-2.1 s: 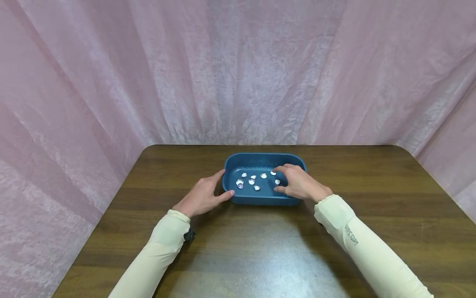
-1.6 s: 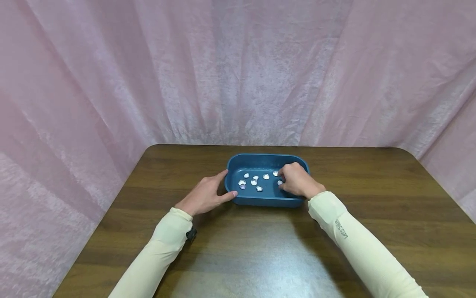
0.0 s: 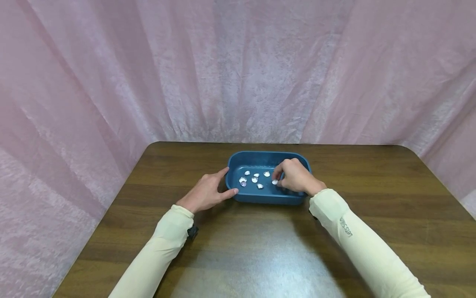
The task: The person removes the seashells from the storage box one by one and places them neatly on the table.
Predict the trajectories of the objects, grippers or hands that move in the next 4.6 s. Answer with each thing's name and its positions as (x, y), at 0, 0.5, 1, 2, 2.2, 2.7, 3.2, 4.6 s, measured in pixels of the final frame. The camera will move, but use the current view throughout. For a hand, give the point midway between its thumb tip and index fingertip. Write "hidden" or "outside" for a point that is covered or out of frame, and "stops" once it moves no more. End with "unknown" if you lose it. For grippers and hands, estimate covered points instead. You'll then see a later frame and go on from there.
small white seashell: (274, 182) (270, 186) (264, 189) (254, 199) (252, 201) (248, 211) (245, 217) (241, 221)
right hand: (272, 182) (268, 186) (263, 189) (251, 199) (249, 202) (246, 210) (243, 217) (240, 221)

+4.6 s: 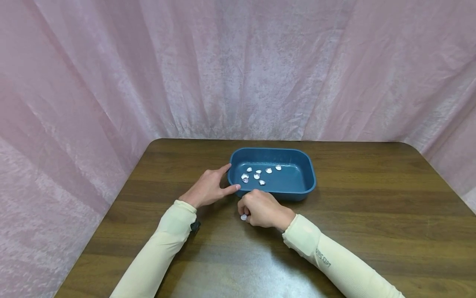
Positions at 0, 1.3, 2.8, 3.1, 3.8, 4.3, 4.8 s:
right hand: (242, 217) (256, 182) (258, 182) (259, 183) (264, 181) (263, 181) (259, 184)

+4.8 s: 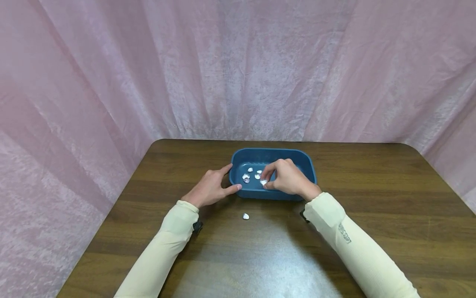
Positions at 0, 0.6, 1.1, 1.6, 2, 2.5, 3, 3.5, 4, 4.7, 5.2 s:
small white seashell with a dark tip: (263, 182) (262, 187) (262, 193) (261, 202) (261, 207) (260, 211) (259, 215) (257, 217) stops
right hand: (260, 184) (258, 189) (257, 194) (257, 203) (258, 209) (257, 212) (256, 218) (255, 218) stops

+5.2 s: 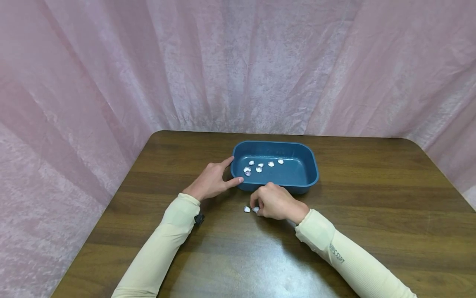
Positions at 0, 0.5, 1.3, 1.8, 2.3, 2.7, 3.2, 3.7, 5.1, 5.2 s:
right hand: (253, 210) (251, 209) (255, 185) (259, 164) (266, 160) (268, 165) stops

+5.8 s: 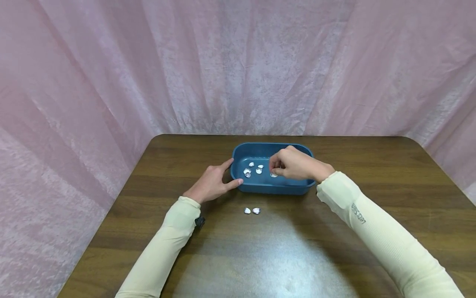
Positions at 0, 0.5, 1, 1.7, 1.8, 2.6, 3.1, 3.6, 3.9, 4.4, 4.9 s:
small cream-white seashell: (273, 175) (270, 193) (268, 206) (266, 211) stops
right hand: (269, 174) (267, 191) (266, 204) (265, 207) (264, 207) (264, 208) (264, 208) (266, 204) (265, 199) (265, 177) (265, 160)

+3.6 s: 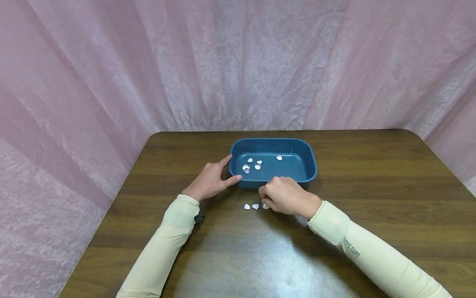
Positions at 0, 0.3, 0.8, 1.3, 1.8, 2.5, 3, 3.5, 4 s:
right hand: (265, 201) (264, 196) (263, 174) (263, 157) (270, 154) (275, 154) (277, 154) (275, 155) (273, 155)

